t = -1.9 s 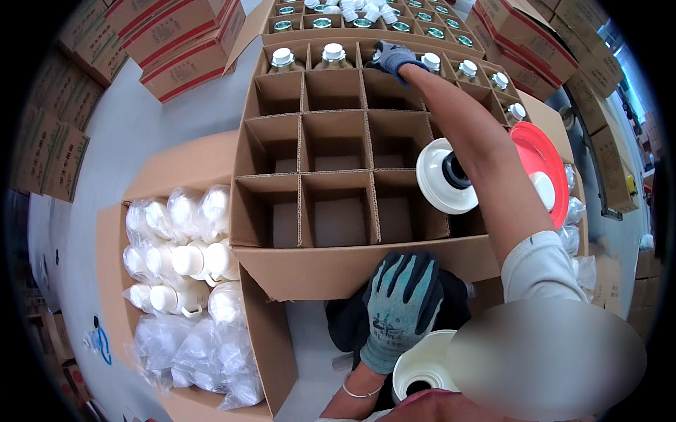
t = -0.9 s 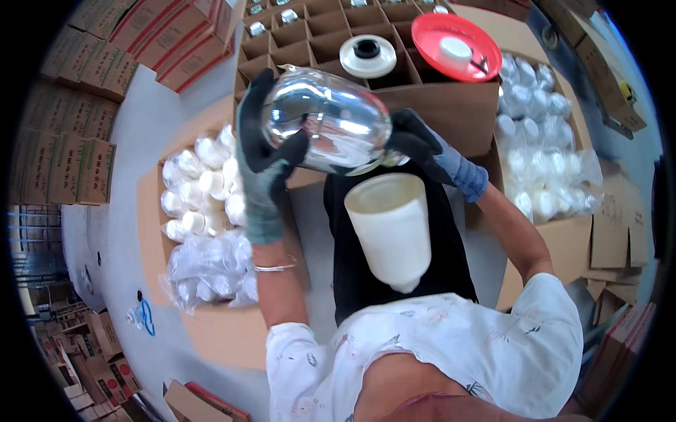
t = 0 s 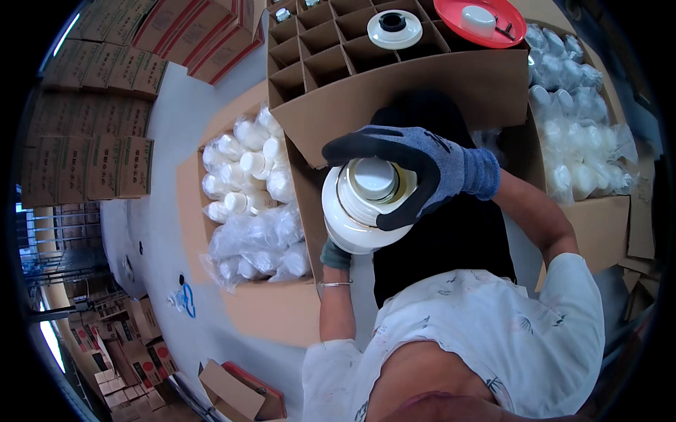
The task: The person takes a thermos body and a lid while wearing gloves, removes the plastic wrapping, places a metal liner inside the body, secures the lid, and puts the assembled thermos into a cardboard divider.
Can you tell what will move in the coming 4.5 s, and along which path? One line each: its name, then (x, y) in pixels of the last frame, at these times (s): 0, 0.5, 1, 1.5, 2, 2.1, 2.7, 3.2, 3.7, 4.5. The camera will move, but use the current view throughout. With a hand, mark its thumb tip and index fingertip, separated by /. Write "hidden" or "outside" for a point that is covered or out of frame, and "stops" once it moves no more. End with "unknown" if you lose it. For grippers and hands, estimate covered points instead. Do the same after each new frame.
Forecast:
cream thermos body: (362, 209) (374, 178) (427, 204) (430, 198) (430, 198) (430, 198) (430, 198) (438, 216) (449, 227) (478, 179)
silver thermos liner: (372, 185) (401, 137) (431, 180) (428, 174) (428, 174) (428, 174) (428, 174) hidden hidden hidden
cream base lid with black center: (394, 28) (394, 28) (394, 28) (371, 57) (376, 81) (382, 86) (410, 142) (435, 180) (472, 208) (520, 169)
left hand: (351, 225)/(342, 207) (368, 208)/(351, 189) (428, 184)/(412, 180) (344, 58)/(381, 45) (349, 87)/(370, 65) (369, 89)/(380, 64) (411, 174)/(411, 133) (428, 210)/(431, 162) (400, 175)/(402, 154) (452, 173)/(456, 150)
right hand: (383, 221)/(335, 154) (391, 172)/(379, 103) (421, 62)/(413, 34) (382, 58)/(374, 27) (403, 103)/(385, 55) (398, 106)/(376, 64) (436, 105)/(430, 110) (417, 163)/(400, 134) (475, 211)/(456, 165) (507, 157)/(506, 130)

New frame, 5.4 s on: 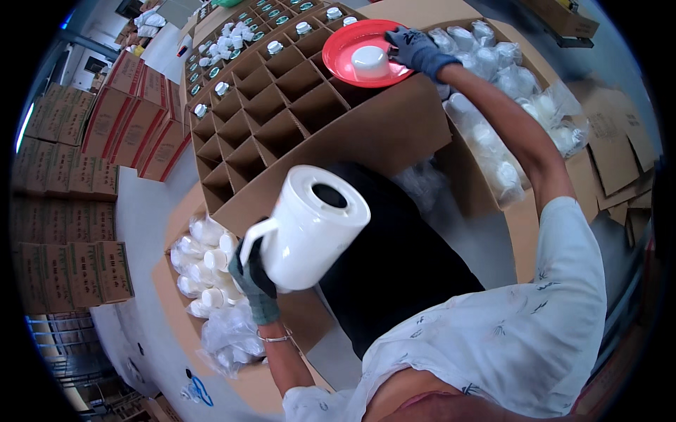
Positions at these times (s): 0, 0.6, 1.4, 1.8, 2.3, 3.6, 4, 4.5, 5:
cream thermos body: (308, 234) (302, 239) (314, 229) (293, 234) (306, 239) (372, 283) (361, 272) (373, 276) (373, 276)
cream base lid with black center: (328, 195) (307, 205) (336, 195) (299, 189) (276, 181) hidden hidden hidden hidden
cream cup cap: (370, 61) (370, 61) (370, 61) (370, 61) (345, 63) (329, 246) (323, 233) (330, 235) (330, 235)
small metal pronged wrench: (395, 55) (383, 42) (332, 161) (341, 143) hidden (371, 67) stops
clear plastic bag: hidden hidden hidden hidden hidden hidden hidden (154, 261) (247, 177)
left hand: (252, 243)/(259, 226) (249, 245)/(256, 232) (263, 249)/(260, 236) (246, 255)/(221, 234) (296, 282)/(290, 266) (330, 294)/(331, 279) (224, 278)/(226, 275) (155, 270)/(156, 254) (236, 209)/(231, 185)
right hand: (384, 56)/(380, 38) (383, 30)/(376, 35) (328, 180)/(330, 178) (335, 112)/(334, 121) (340, 64)/(338, 38) (333, 251)/(308, 233) (318, 229)/(303, 205) (296, 201)/(266, 185) (240, 129)/(238, 139)

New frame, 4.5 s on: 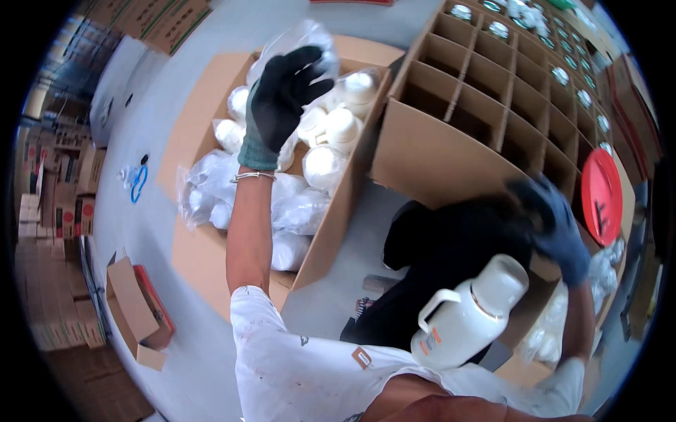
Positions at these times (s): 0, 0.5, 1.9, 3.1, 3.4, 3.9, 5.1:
cream thermos body: (463, 322) (463, 322) (361, 301) (282, 155) (292, 156) (292, 156) hidden
cream cup cap: (501, 283) (501, 283) (310, 283) hidden hidden hidden hidden
clear plastic bag: (296, 58) (483, 135) (367, 308) (282, 155) (292, 158) (292, 158) hidden
plastic-wrapped cream thermos: (324, 167) (324, 167) (324, 167) (324, 167) (324, 167) (324, 167) (370, 101)
left hand: (271, 66)/(300, 53) (486, 171)/(494, 137) (324, 307)/(326, 289) (238, 141)/(241, 135) (274, 172)/(268, 159) (259, 156)/(258, 150) (363, 179)/(370, 155)
right hand: (510, 229)/(513, 186) (545, 119)/(529, 115) (441, 351)/(437, 327) (443, 229)/(439, 210) (448, 227)/(443, 208) (451, 229)/(447, 210) (527, 290)/(559, 269)

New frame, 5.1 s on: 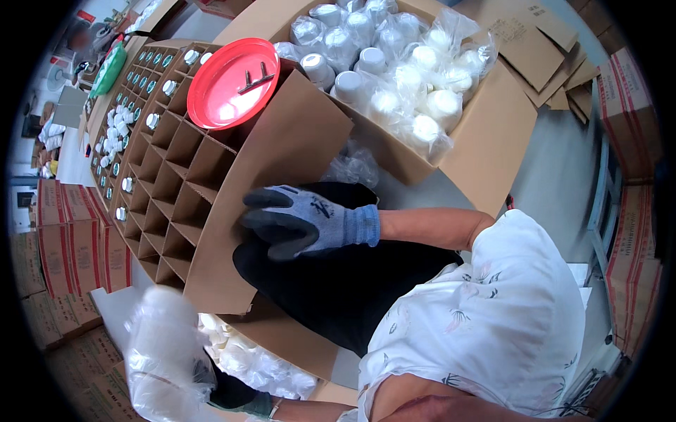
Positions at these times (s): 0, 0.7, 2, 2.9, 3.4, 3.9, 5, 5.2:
plastic-wrapped cream thermos: (167, 353) (278, 150) (354, 70) (346, 85) stops
pale gray thermos body: (350, 89) (352, 83) (495, 60) (330, 284) (329, 293) (327, 292) (312, 274) (312, 274)
gray base lid with black center: hidden hidden (452, 48) (279, 264) (302, 286) (274, 285) (203, 269) (191, 266)
pale gray cup cap: (348, 82) (349, 78) (550, 84) (376, 305) (371, 304) (366, 303) stops
left hand: (215, 349)/(205, 338) (291, 215)/(274, 202) (372, 84)/(372, 91) (266, 222)/(272, 198) (269, 296)/(264, 273) (241, 279)/(255, 259) (203, 302)/(209, 263) (204, 298)/(206, 262)
right hand: (274, 256)/(250, 221) (364, 91)/(358, 69) (505, 108)/(510, 93) (309, 264)/(281, 246) (312, 272)/(290, 264) (290, 298)/(267, 289) (229, 302)/(176, 288) (209, 276)/(176, 269)

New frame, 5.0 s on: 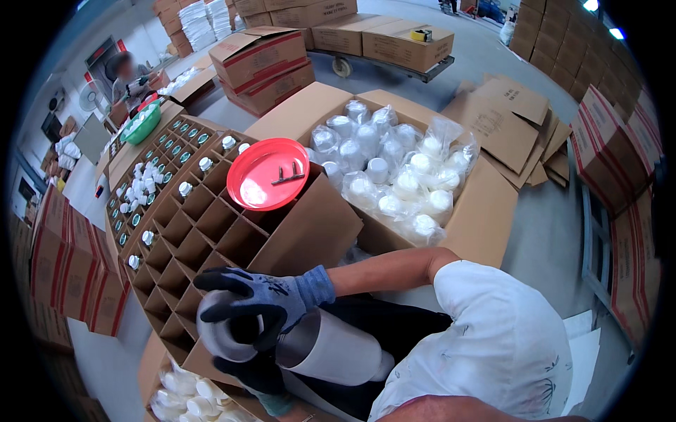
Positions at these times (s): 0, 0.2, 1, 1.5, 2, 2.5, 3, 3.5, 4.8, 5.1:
pale gray thermos body: (333, 348) (333, 348) (333, 348) (333, 348) (333, 348) (335, 347) (342, 390) (301, 383) (299, 391) (307, 388)
gray base lid with black center: (232, 325) (217, 322) (221, 241) stops
silver thermos liner: hidden hidden (176, 193) (170, 185) (195, 271) (247, 331) (288, 355) (311, 366) (311, 375) (324, 363)
pale gray cup cap: (383, 366) (383, 366) (383, 366) (383, 366) (383, 366) (389, 363) (384, 358) (329, 347) (361, 363) (367, 364)
left hand: (223, 357)/(232, 326) (224, 355)/(228, 324) (292, 319)/(289, 291) (270, 304)/(269, 279) (229, 301)/(174, 293) (221, 345)/(181, 318) (304, 396)/(274, 392) (318, 401)/(288, 402) (319, 396)/(289, 392) (317, 398)/(291, 394)
right hand: (260, 354)/(215, 328) (237, 333)/(206, 318) (175, 206)/(173, 191) (172, 180)/(163, 164) (252, 226)/(245, 229) (292, 311)/(279, 304) (395, 372)/(352, 337) (368, 359)/(330, 369) (364, 372)/(325, 348) (391, 361)/(347, 353)

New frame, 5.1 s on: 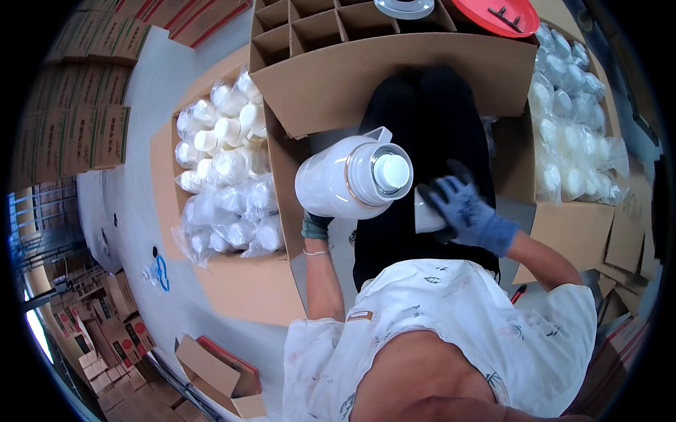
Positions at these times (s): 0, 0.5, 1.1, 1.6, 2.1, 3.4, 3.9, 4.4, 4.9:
pale gray thermos body: (346, 179) (351, 160) (427, 180) (422, 166) (422, 166) (428, 181) (445, 199) (459, 220) (473, 191)
gray base lid with black center: (404, 6) (404, 6) outside outside (425, 34) (436, 136) (466, 176) (505, 210) (520, 185)
silver thermos liner: (389, 172) hidden hidden (421, 137) (421, 137) hidden hidden hidden hidden
pale gray cup cap: (428, 211) (421, 138) (421, 234) (427, 228) (427, 228) (429, 231) (410, 240) (396, 246) (400, 209)
left hand: (343, 196)/(327, 172) (335, 190)/(322, 171) (434, 147)/(423, 136) (418, 43)/outside (408, 59)/(408, 32) (416, 148)/(425, 119) (401, 138)/(397, 113) (418, 202)/(422, 191) (426, 160)/(436, 139)
right hand: (438, 231)/(422, 184) (454, 152)/(433, 132) outside (397, 12)/outside (431, 44)/(415, 25) (429, 107)/(415, 89) (463, 182)/(440, 136) (504, 204)/(503, 174) (520, 172)/(524, 125)

